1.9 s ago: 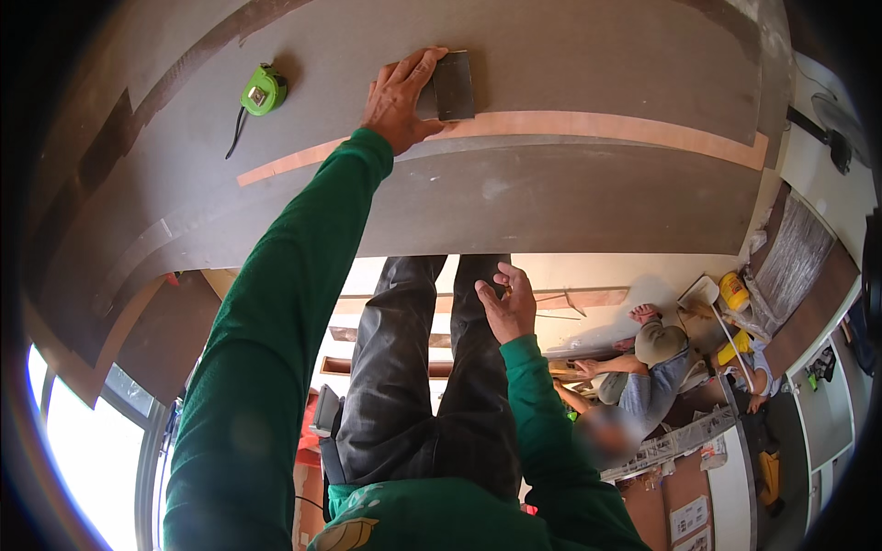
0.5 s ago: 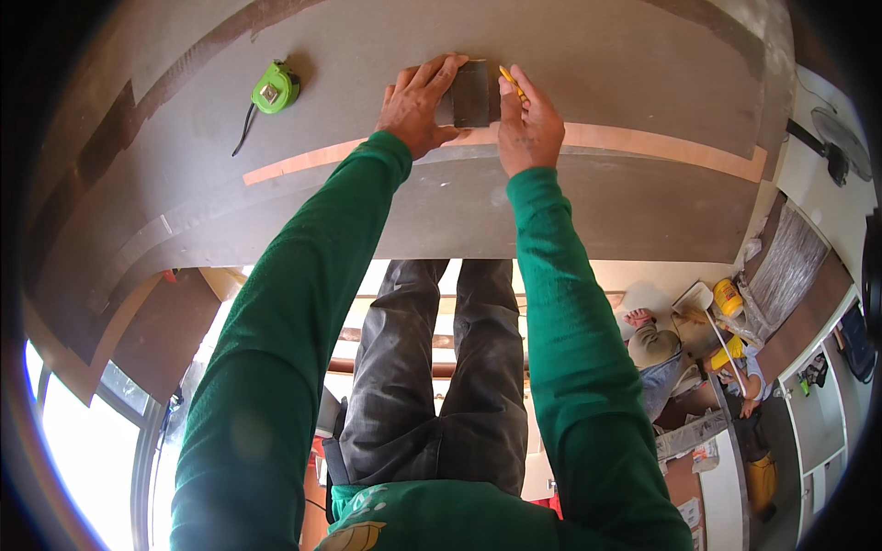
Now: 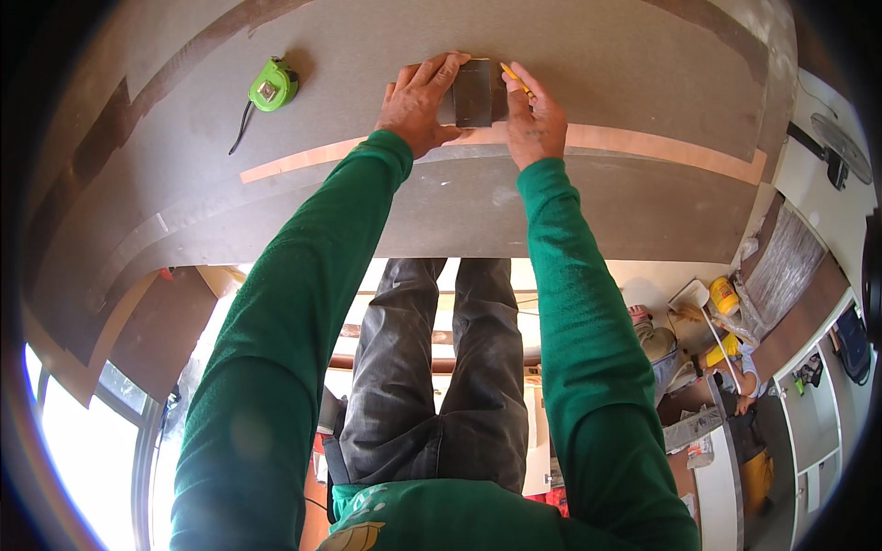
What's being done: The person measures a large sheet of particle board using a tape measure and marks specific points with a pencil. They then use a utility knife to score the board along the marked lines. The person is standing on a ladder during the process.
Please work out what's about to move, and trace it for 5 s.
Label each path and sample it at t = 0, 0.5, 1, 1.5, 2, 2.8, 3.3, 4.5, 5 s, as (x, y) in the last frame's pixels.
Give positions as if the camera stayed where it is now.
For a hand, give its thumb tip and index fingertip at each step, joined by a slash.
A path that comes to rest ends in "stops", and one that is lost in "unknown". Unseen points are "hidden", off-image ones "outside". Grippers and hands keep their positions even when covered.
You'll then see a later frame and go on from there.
small dark rectangular block: (471, 92) (471, 93) (470, 94) (472, 96) (472, 96) (471, 97) (470, 97) (503, 285) (482, 323)
yellow pencil: (515, 79) (511, 82) (506, 83) (506, 86) (509, 89) (510, 95) (505, 108) hidden hidden
left hand: (460, 128)/(467, 58) (459, 129)/(466, 57) (458, 130)/(467, 58) (457, 131)/(467, 60) (459, 131)/(468, 60) (458, 134)/(466, 62) (459, 132)/(467, 62) (340, 124)/(293, 85) (283, 102)/(265, 78)
right hand: (513, 83)/(512, 70) (505, 83)/(507, 71) (502, 88)/(503, 76) (498, 85)/(500, 71) (507, 96)/(507, 80) (507, 105)/(508, 88) (499, 107)/(498, 96) (511, 304)/(507, 303) (477, 336)/(476, 337)

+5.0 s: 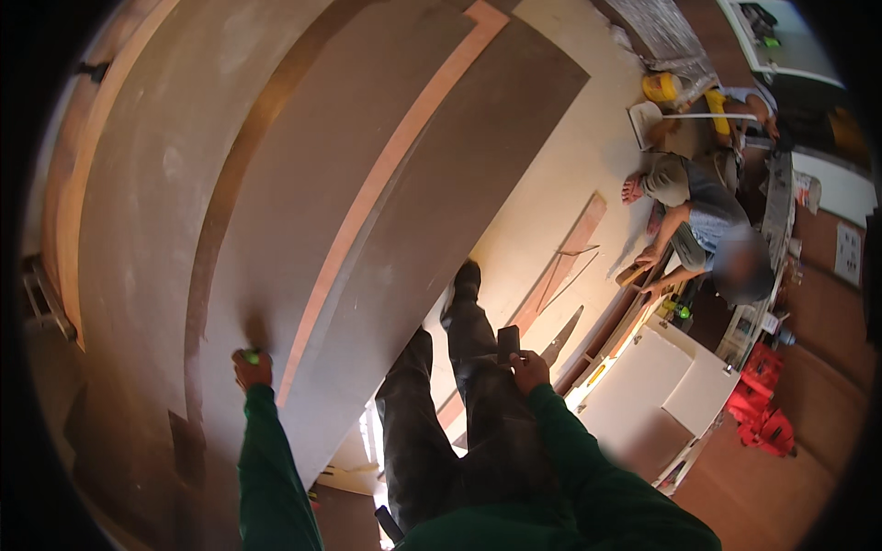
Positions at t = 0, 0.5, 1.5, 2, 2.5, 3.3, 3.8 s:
green tape measure: (251, 357) (375, 386) (361, 403) (383, 430) hidden hidden (462, 486)
small dark rectangular block: (509, 344) (458, 376) (488, 481) (616, 478) hidden hidden hidden
left hand: (260, 354)/(240, 351) (354, 360)/(369, 360) (372, 367)/(356, 378) (391, 401)/(376, 398) (484, 473)/(465, 468) (427, 485)/(408, 488) (442, 458)/(447, 446)
right hand: (511, 357)/(519, 357) (468, 387)/(465, 392) (489, 487)/(480, 491) (609, 487)/(607, 481) (654, 464)/(651, 462) outside (517, 486)/(512, 449)

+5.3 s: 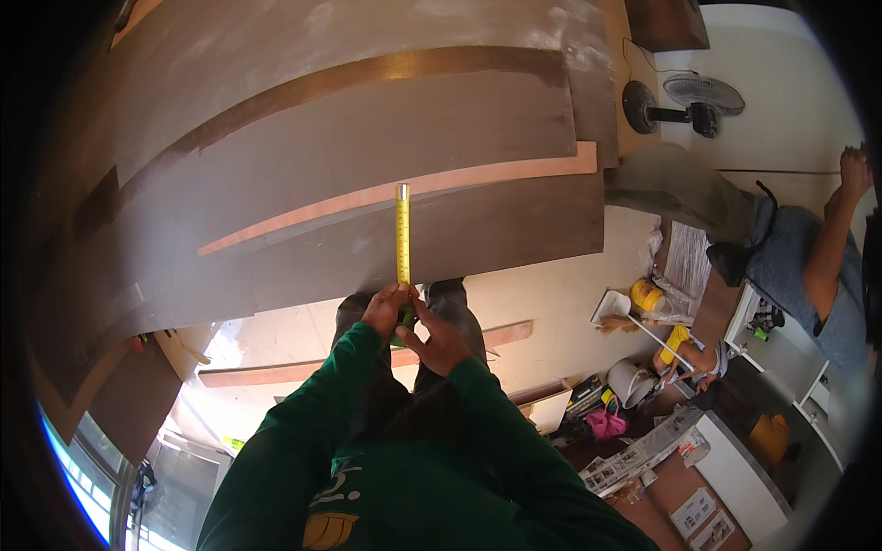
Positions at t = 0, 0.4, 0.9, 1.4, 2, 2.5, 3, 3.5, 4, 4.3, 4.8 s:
green tape measure: (405, 314) (355, 333) (434, 335) (419, 297) (501, 151) (547, 124) (546, 116) (544, 122) (539, 95) stops
long brown sheet with dark edge stripe: (324, 141) (324, 141) (350, 134) (398, 172) (463, 163) stops
left hand: (405, 286)/(413, 294) (361, 300)/(367, 313) (440, 308)/(438, 319) (430, 292)/(428, 296) (495, 162)/(491, 161) (553, 135)/(548, 129) (545, 126)/(541, 117) (547, 129)/(552, 122) (553, 127)/(552, 119) (557, 124)/(552, 119) (540, 130)/(548, 119)
right hand: (406, 331)/(415, 301) (558, 183)/(566, 184) (552, 147)/(562, 156) (564, 199)/(567, 201) (535, 232)/(531, 232) (545, 194)/(539, 196) (545, 189)/(541, 192) (550, 191)/(546, 193) (552, 193)/(547, 197) stops

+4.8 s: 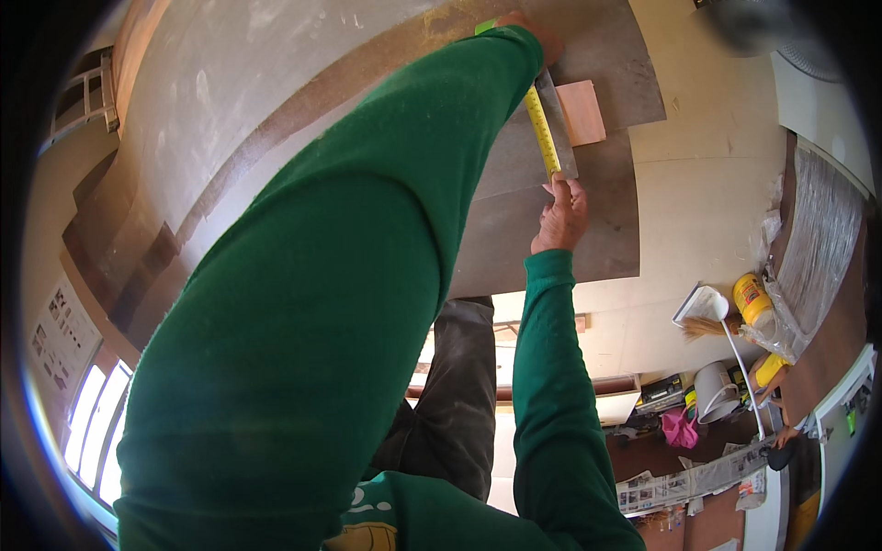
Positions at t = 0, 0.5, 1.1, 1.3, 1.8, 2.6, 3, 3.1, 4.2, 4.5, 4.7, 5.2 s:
green tape measure: (488, 26) (481, 31) (477, 56) (473, 63) (477, 67) (479, 71) (483, 78) (484, 78) stops
left hand: (522, 73)/(538, 52) (532, 94)/(540, 61) (538, 115)/(521, 90) (537, 116)/(520, 92) (533, 113)/(522, 94) (533, 110)/(525, 96) (534, 105)/(527, 92) (533, 103)/(527, 92) (530, 100)/(528, 93) stops

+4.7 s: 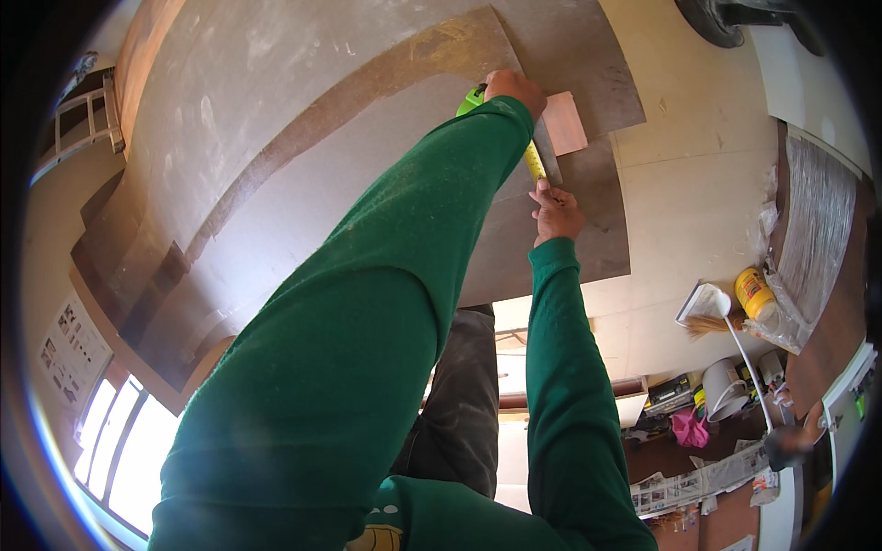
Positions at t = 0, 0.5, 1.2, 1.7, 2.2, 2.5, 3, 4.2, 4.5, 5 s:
green tape measure: (471, 99) (475, 100) (470, 98) (467, 97) (470, 93) (470, 96) (468, 97) (459, 114) (458, 99) (462, 97)
right hand: (540, 180)/(543, 188) (542, 181)/(544, 190) (540, 179)/(543, 189) (540, 177)/(541, 187) (544, 188)/(545, 190) (542, 187)/(543, 189) (543, 187)/(544, 190) (451, 333)/(463, 323) (448, 345)/(462, 334) (454, 346)/(467, 336)

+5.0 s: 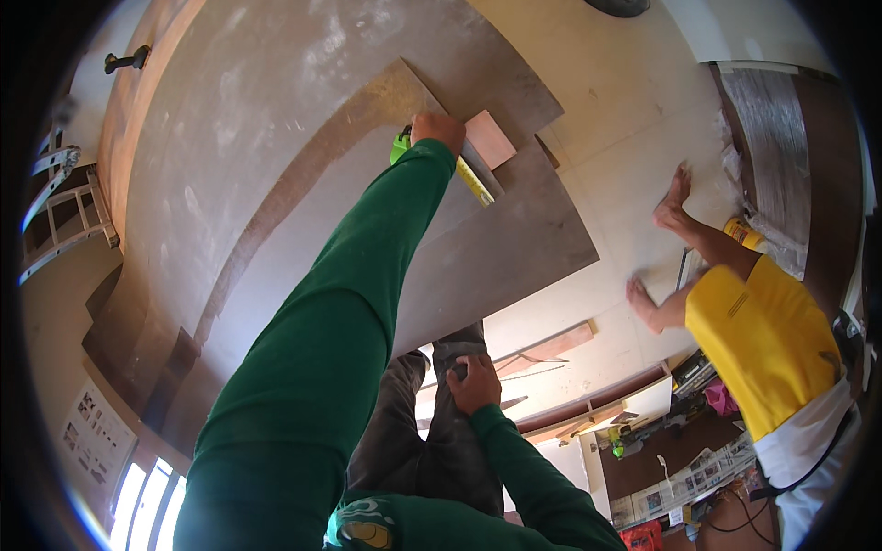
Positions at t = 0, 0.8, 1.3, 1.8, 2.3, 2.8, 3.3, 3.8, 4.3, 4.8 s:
green tape measure: (402, 145) (404, 146) (405, 143) (403, 137) (411, 121) (407, 117) (448, 138) (449, 136) (453, 139) (412, 119)
yellow pencil: hidden hidden hidden (508, 293) (504, 245) (509, 219) (502, 210) stops
left hand: (447, 147)/(441, 141) (447, 140)/(445, 141) (447, 139)/(445, 138) (449, 147)/(445, 136) (457, 143)/(453, 122) (457, 140)/(450, 118) (457, 145)/(440, 124) (456, 145)/(444, 121) (458, 144)/(448, 123) (460, 145)/(453, 124)
right hand: (451, 373)/(462, 361) (473, 343)/(483, 332) (478, 322)/(479, 316) (525, 269)/(504, 272) (508, 236)/(496, 234) (498, 205)/(506, 204) (496, 194)/(507, 194) (490, 197)/(501, 196) stops

